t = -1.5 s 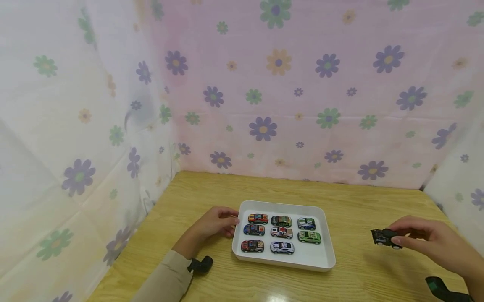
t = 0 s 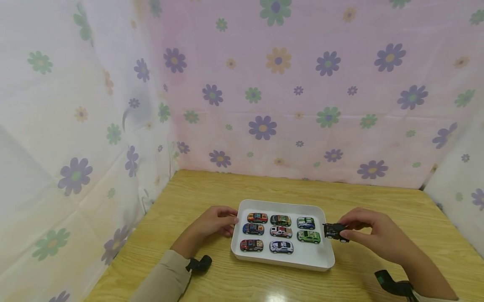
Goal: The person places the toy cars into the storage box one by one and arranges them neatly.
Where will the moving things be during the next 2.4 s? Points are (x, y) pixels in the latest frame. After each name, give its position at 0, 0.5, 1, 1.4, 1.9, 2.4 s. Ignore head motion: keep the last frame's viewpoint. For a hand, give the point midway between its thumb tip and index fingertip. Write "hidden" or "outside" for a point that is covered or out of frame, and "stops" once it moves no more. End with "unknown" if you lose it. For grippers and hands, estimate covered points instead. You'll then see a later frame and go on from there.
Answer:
black toy car: (336, 232) (324, 236) (315, 243) (312, 247) stops
right hand: (336, 228) (322, 233) (312, 241) (308, 245) stops

